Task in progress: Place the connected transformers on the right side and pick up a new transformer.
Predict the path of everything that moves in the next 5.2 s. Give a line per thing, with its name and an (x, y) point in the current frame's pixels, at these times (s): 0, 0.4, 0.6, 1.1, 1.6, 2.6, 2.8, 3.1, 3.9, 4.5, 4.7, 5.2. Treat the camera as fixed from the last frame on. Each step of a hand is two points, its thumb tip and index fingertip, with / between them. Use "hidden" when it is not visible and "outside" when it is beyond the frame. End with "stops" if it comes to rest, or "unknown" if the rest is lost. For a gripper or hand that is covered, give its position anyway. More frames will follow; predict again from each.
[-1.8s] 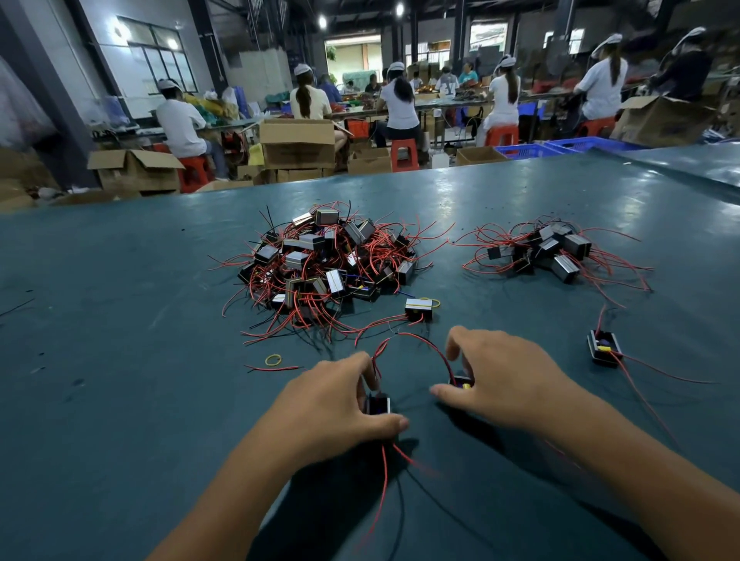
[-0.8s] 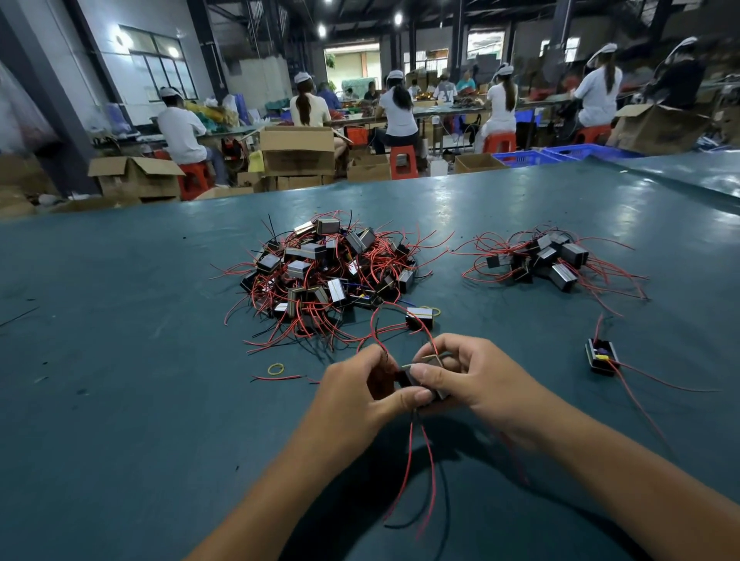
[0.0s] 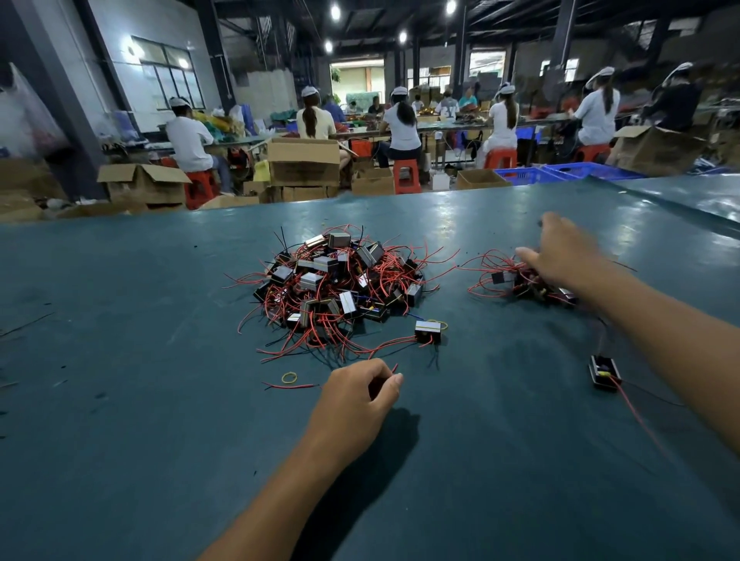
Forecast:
black transformer with red and black leads: (428, 332) (423, 332) (431, 326) (424, 388) (403, 369) (421, 403) (418, 422) (415, 423) (416, 424) (404, 428) stops
left hand: (399, 372)/(389, 396) (391, 369)/(380, 394) (393, 373)/(385, 395) (419, 387)/(419, 391) (402, 371)/(400, 363) (417, 424)/(413, 396) (365, 391)/(380, 380) (410, 427)/(406, 410) (406, 433)/(417, 417) (390, 435)/(405, 416) stops
right hand: (519, 252)/(545, 232) (407, 322)/(430, 324) (412, 319)/(429, 321) (413, 360)/(423, 395) (446, 346)/(435, 360) (424, 359)/(437, 376) (415, 381)/(428, 391) (422, 389)/(422, 393) (436, 381)/(438, 387) (450, 394)/(461, 396) (455, 392)/(466, 396) (461, 385)/(473, 390)

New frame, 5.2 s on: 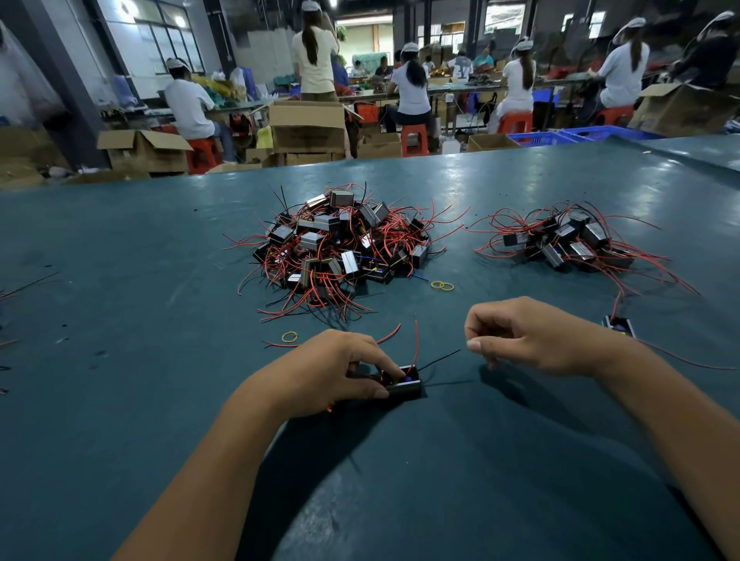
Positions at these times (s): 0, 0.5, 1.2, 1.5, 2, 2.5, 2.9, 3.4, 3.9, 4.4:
black transformer with red and black leads: (401, 383) (400, 383) (397, 387) hidden hidden hidden (394, 394) stops
left hand: (388, 393)/(406, 375) (385, 393)/(405, 375) (349, 272)/(360, 270) (426, 344)/(420, 340) (432, 351)/(421, 357) (422, 347)/(427, 350) (422, 347)/(427, 352) (424, 352)/(426, 358) (417, 347)/(420, 355) (424, 353)/(423, 365)
right hand: (467, 343)/(479, 348) (468, 303)/(472, 307) (435, 334)/(433, 343) (438, 333)/(444, 336) (450, 339)/(456, 342) (439, 348)/(447, 356) (442, 346)/(435, 339) (438, 350)/(443, 353) (442, 336)/(443, 346) (436, 350)/(438, 352)

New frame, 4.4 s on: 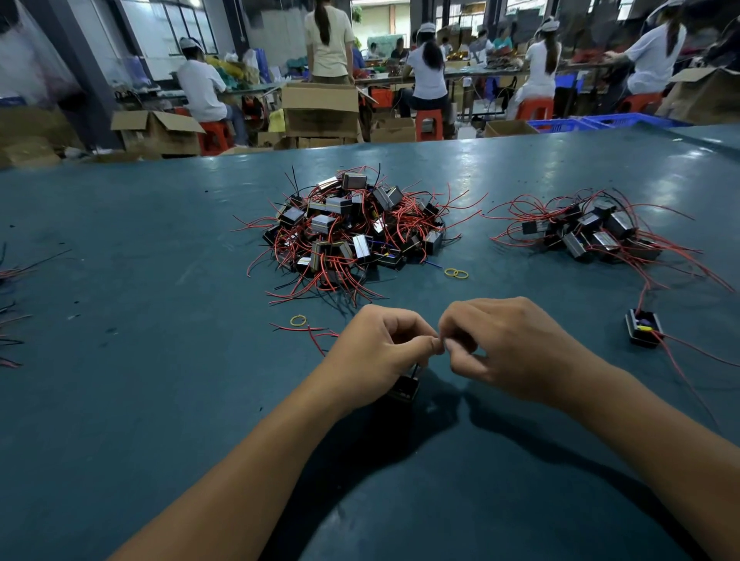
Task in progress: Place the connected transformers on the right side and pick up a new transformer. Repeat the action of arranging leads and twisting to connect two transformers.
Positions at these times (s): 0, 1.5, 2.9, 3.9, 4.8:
black transformer with red and black leads: (405, 385) (397, 384) (371, 371) stops
black transformer with red and black leads: (361, 246) (361, 246) (426, 220) (444, 321) hidden
left hand: (437, 341)/(436, 353) (441, 354)/(436, 359) (366, 295)/(388, 298) (425, 309)/(418, 294) (416, 322)/(432, 325)
right hand: (450, 339)/(452, 341) (453, 342)/(463, 347) (422, 209)/(420, 223) (448, 318)/(439, 306) (425, 325)/(413, 297)

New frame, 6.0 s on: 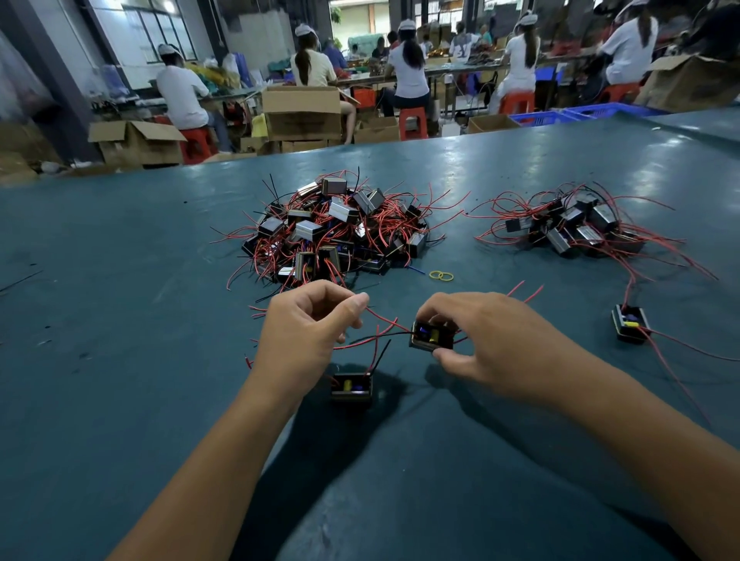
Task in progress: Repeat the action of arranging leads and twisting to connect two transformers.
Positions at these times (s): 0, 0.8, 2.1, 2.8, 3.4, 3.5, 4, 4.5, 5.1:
black transformer with red and black leads: (351, 387) (351, 387) (351, 387) (351, 387) (351, 387) (351, 387) (351, 387) (360, 382) (378, 384)
black transformer with red and black leads: (432, 335) (458, 338) (458, 341) hidden hidden hidden hidden (460, 391) hidden
left hand: (362, 295)/(362, 308) (380, 335)/(371, 346) (384, 320)/(385, 327) (396, 326)/(389, 319) (387, 316)/(389, 319) (390, 319)/(386, 324) (394, 353)/(388, 355) (391, 341)/(385, 344) (397, 343)/(395, 341)
right hand: (429, 348)/(419, 323) (453, 346)/(453, 333) (417, 337)/(416, 335) (420, 333)/(425, 334) (420, 324)/(428, 332) (423, 321)/(430, 328) (424, 317)/(433, 325) (416, 318)/(421, 326) (421, 322)/(422, 326)

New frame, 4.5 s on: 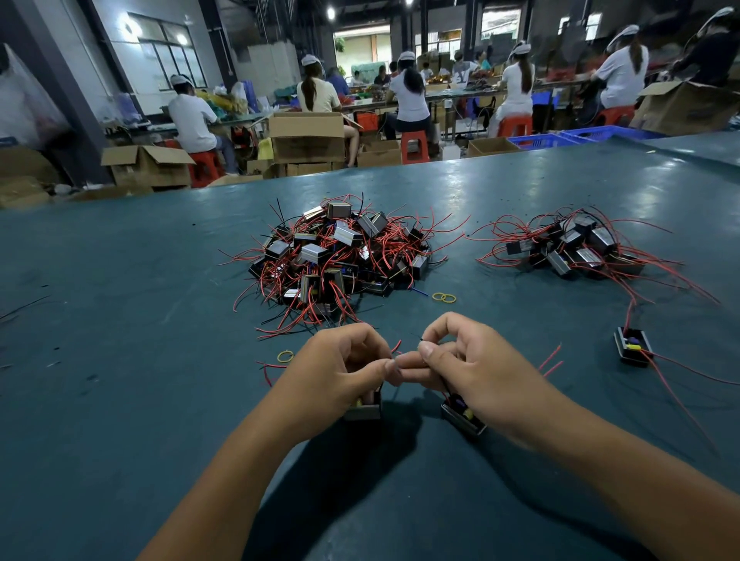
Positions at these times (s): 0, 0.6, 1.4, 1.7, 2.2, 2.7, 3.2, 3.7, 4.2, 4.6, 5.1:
black transformer with red and black leads: (364, 406) (382, 408) (383, 409) (383, 412) (383, 414) (383, 408) (384, 406) (386, 407) (383, 406) (382, 406) (394, 406)
left hand: (395, 364)/(389, 368) (401, 367)/(399, 364) (408, 368)/(396, 351) (408, 371)/(396, 352) (411, 374)/(399, 354) (400, 354)/(393, 367) (396, 352)/(389, 372) (393, 363)/(389, 382) (402, 372)/(400, 359) (401, 368)/(395, 374) (396, 368)/(397, 386)
right hand: (420, 341)/(425, 350) (424, 345)/(426, 350) (405, 356)/(406, 364) (402, 357)/(405, 363) (401, 359)/(402, 363) (401, 365)/(399, 365) (400, 369)/(402, 369) (398, 373)/(401, 375) (405, 372)/(405, 369) (402, 374)/(397, 371) (408, 372)/(407, 370)

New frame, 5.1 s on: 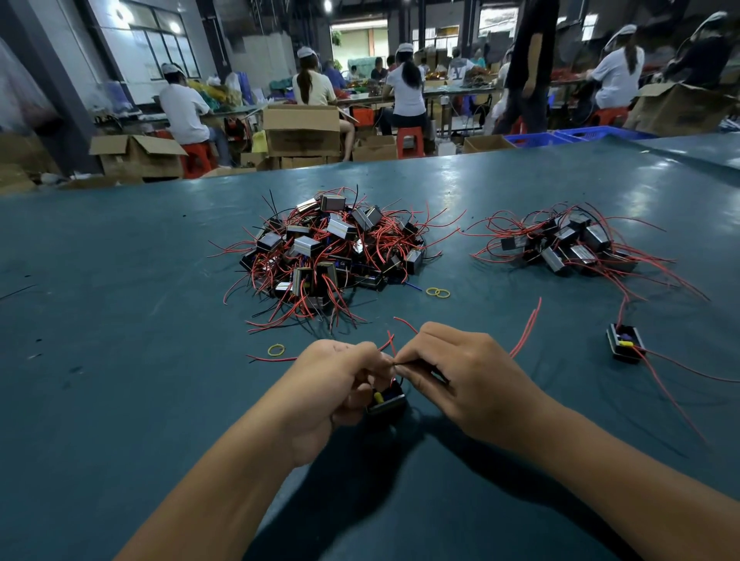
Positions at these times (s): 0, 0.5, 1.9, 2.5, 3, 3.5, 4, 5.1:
left hand: (389, 362)/(389, 380) (388, 358)/(394, 350) (394, 360)/(397, 349) (395, 347)/(393, 355) (394, 349)/(391, 372) (391, 348)/(386, 371) (407, 366)/(402, 372) (379, 351)/(377, 349)
right hand: (400, 366)/(400, 364) (404, 355)/(406, 357) (406, 357)/(406, 357) (402, 359)/(404, 360) (399, 362)/(401, 364) (394, 362)/(398, 365) (400, 350)/(403, 355) (411, 345)/(408, 340)

